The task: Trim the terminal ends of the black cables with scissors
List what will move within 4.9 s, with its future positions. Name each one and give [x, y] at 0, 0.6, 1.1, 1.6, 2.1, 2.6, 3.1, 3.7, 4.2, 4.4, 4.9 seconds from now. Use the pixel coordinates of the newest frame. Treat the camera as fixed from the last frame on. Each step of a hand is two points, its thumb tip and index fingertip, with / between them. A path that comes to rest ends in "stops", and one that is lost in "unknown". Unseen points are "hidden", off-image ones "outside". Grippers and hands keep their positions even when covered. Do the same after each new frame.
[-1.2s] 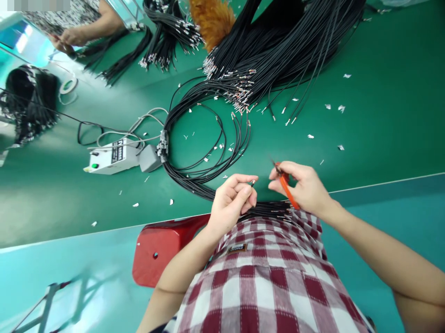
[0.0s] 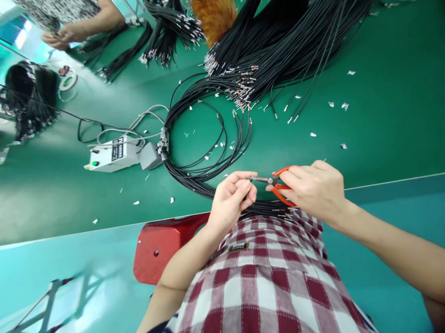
orange-handled scissors: [277, 184] [291, 170] [334, 154] [340, 157] [316, 174] [312, 177] [305, 179] [303, 178] [310, 173] [305, 174] [301, 171]
thin black cable: [249, 182] [259, 186] [264, 176] hidden hidden hidden hidden hidden hidden hidden hidden
thin black cable: hidden hidden hidden [281, 190] [283, 189] [278, 187] [274, 184] stops
left hand: [255, 180]/[256, 175] [263, 187]/[256, 165] [258, 174]/[257, 177] [281, 192]/[282, 194] [284, 190]/[286, 193] [278, 188]/[280, 191] [275, 185]/[275, 190] [279, 182]/[276, 193] [282, 185]/[269, 190] [280, 183]/[269, 190] [279, 182]/[273, 191]
right hand: [268, 186]/[283, 184] [263, 184]/[275, 178] [294, 153]/[311, 156] [310, 157]/[320, 158] [296, 185]/[300, 179] [293, 184]/[297, 180] [285, 182]/[290, 180] [281, 180]/[289, 179] [282, 178]/[291, 175] [278, 179]/[286, 176] [281, 174]/[284, 173]

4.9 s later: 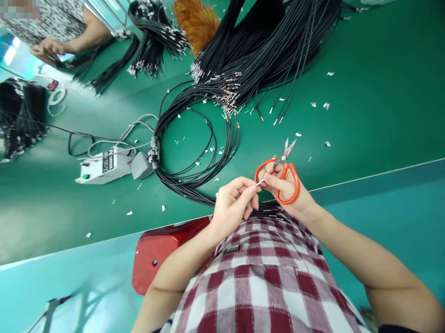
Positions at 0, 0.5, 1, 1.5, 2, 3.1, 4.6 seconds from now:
orange-handled scissors: [282, 171] [278, 177] [282, 172] [279, 199] [280, 198] [287, 197] [285, 194]
thin black cable: [257, 184] [254, 184] [253, 184] [250, 181] [252, 183] [250, 180] [269, 213]
left hand: [260, 183]/[258, 192] [257, 180]/[254, 188] [258, 182]/[257, 191] [254, 178]/[255, 187] [257, 180]/[255, 189] [256, 177]/[256, 187] [264, 212]/[265, 213]
right hand: [262, 176]/[268, 174] [260, 180]/[265, 178] [261, 175]/[270, 175] [258, 202]/[278, 205] [257, 201]/[278, 203] [264, 198]/[285, 200] [276, 223]/[281, 210]

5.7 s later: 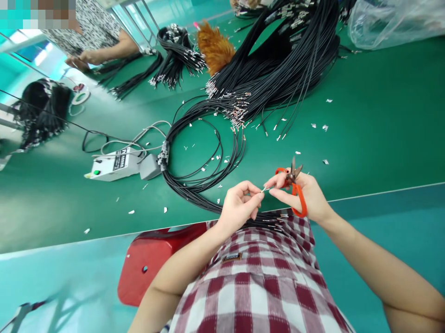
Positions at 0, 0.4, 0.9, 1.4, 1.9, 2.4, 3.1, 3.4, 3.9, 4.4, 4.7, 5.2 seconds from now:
orange-handled scissors: [294, 185] [293, 187] [287, 216] [283, 218] [282, 215] [311, 184] [310, 165] [300, 176] [302, 177] [305, 177] [301, 183] [295, 187]
thin black cable: [261, 191] [265, 190] [259, 187] [259, 188] [262, 190] [247, 172] hidden hidden hidden hidden hidden hidden
thin black cable: hidden hidden hidden hidden hidden hidden hidden hidden hidden [262, 214] [258, 201] [267, 196]
left hand: [268, 191]/[259, 196] [269, 191]/[266, 189] [262, 183]/[257, 186] [263, 183]/[258, 186] [263, 185]/[259, 190] [260, 169]/[256, 161] [255, 214]/[258, 215] [254, 215]/[255, 215] [231, 212]/[234, 216] [263, 216]/[266, 217] [259, 204]/[258, 204] [270, 196]/[267, 200]
right hand: [268, 191]/[278, 190] [267, 191]/[279, 187] [282, 203]/[274, 224] [272, 205]/[279, 233] [271, 204]/[279, 232] [314, 167]/[298, 187] [312, 151]/[296, 156] [296, 167]/[279, 173] [301, 165]/[283, 175] [306, 164]/[287, 175] [283, 182]/[283, 186] [276, 190]/[283, 190]

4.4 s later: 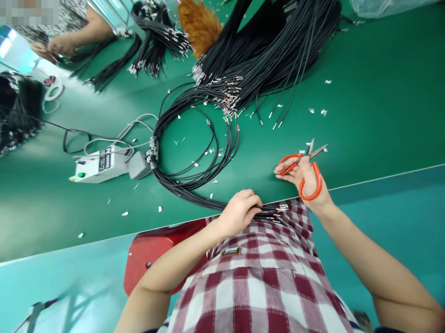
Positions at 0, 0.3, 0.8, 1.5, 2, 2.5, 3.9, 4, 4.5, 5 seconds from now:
orange-handled scissors: [304, 167] [300, 174] [294, 180] [292, 182] [291, 181] [289, 181] [283, 200] stops
thin black cable: [260, 207] [255, 195] [264, 190] [259, 189] [258, 190] [256, 189] [256, 185] stops
left hand: [261, 210]/[264, 211] [257, 198]/[256, 198] [267, 191]/[264, 195] [261, 187]/[261, 196] [264, 192]/[256, 192] [258, 188]/[260, 194] [265, 187]/[257, 190] stops
right hand: [305, 154]/[284, 166] [281, 175]/[281, 178] [274, 185]/[281, 184] [267, 182]/[277, 182] [265, 181]/[277, 182] [262, 182]/[274, 181] [257, 208]/[282, 206] [258, 207]/[282, 207] [254, 204]/[280, 209] [254, 203]/[278, 208]

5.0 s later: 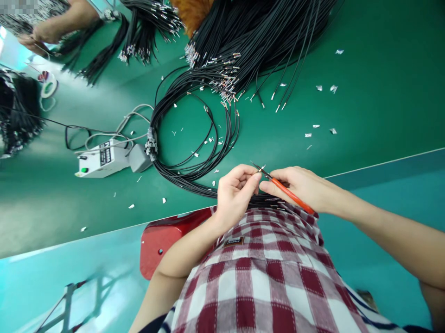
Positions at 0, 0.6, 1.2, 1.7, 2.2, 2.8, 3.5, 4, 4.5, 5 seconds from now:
orange-handled scissors: [285, 189] [307, 164] [295, 173] [321, 119] [299, 153] [294, 153] [282, 161] [279, 170] [269, 169] [269, 173]
thin black cable: [259, 171] [263, 178] [270, 195] [256, 167] [260, 164] [254, 162] [250, 164] [238, 163] [240, 165] [240, 167]
left hand: [266, 174]/[259, 179] [269, 178]/[265, 185] [270, 196]/[271, 201] [264, 171]/[256, 172] [260, 166]/[264, 170] [261, 161]/[257, 166] [257, 166]/[259, 152] [243, 161]/[246, 156] [245, 163]/[248, 158] [245, 165]/[249, 159]
right hand: [256, 190]/[283, 195] [279, 175]/[289, 172] [276, 197]/[283, 187] [297, 126]/[302, 125] [272, 152]/[282, 152] [266, 156]/[277, 152] [255, 162]/[271, 161] [257, 167]/[270, 164] [255, 170]/[272, 168] [255, 173]/[273, 174]

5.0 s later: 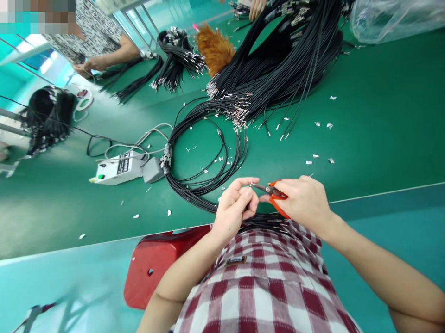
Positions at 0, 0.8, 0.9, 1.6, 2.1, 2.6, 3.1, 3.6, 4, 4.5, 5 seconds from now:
orange-handled scissors: [274, 194] [295, 180] [292, 183] [327, 176] [315, 184] [283, 188] [281, 192] [279, 194] [307, 174] [308, 177] [313, 184]
thin black cable: [250, 187] [263, 190] [267, 191] [263, 193] [266, 192] [268, 201] [258, 193] [257, 191] [196, 125] hidden hidden
thin black cable: hidden hidden hidden hidden hidden hidden hidden hidden [269, 207] [274, 200] [283, 192]
left hand: [255, 186]/[257, 181] [270, 190]/[261, 194] [274, 192]/[263, 196] [262, 195]/[263, 196] [262, 195]/[264, 196] [272, 204]/[270, 207] [266, 193]/[260, 197] [264, 193]/[261, 196] [206, 125]/[206, 129] [270, 204]/[271, 207] [279, 197]/[283, 197]
right hand: [262, 193]/[277, 196] [271, 184]/[278, 185] [268, 190]/[279, 187] [294, 177]/[311, 176] [287, 184]/[298, 185] [271, 192]/[275, 191] [268, 194]/[282, 190] [268, 193]/[283, 197] [310, 161]/[293, 180] [298, 169]/[294, 182] [294, 188]/[293, 191]

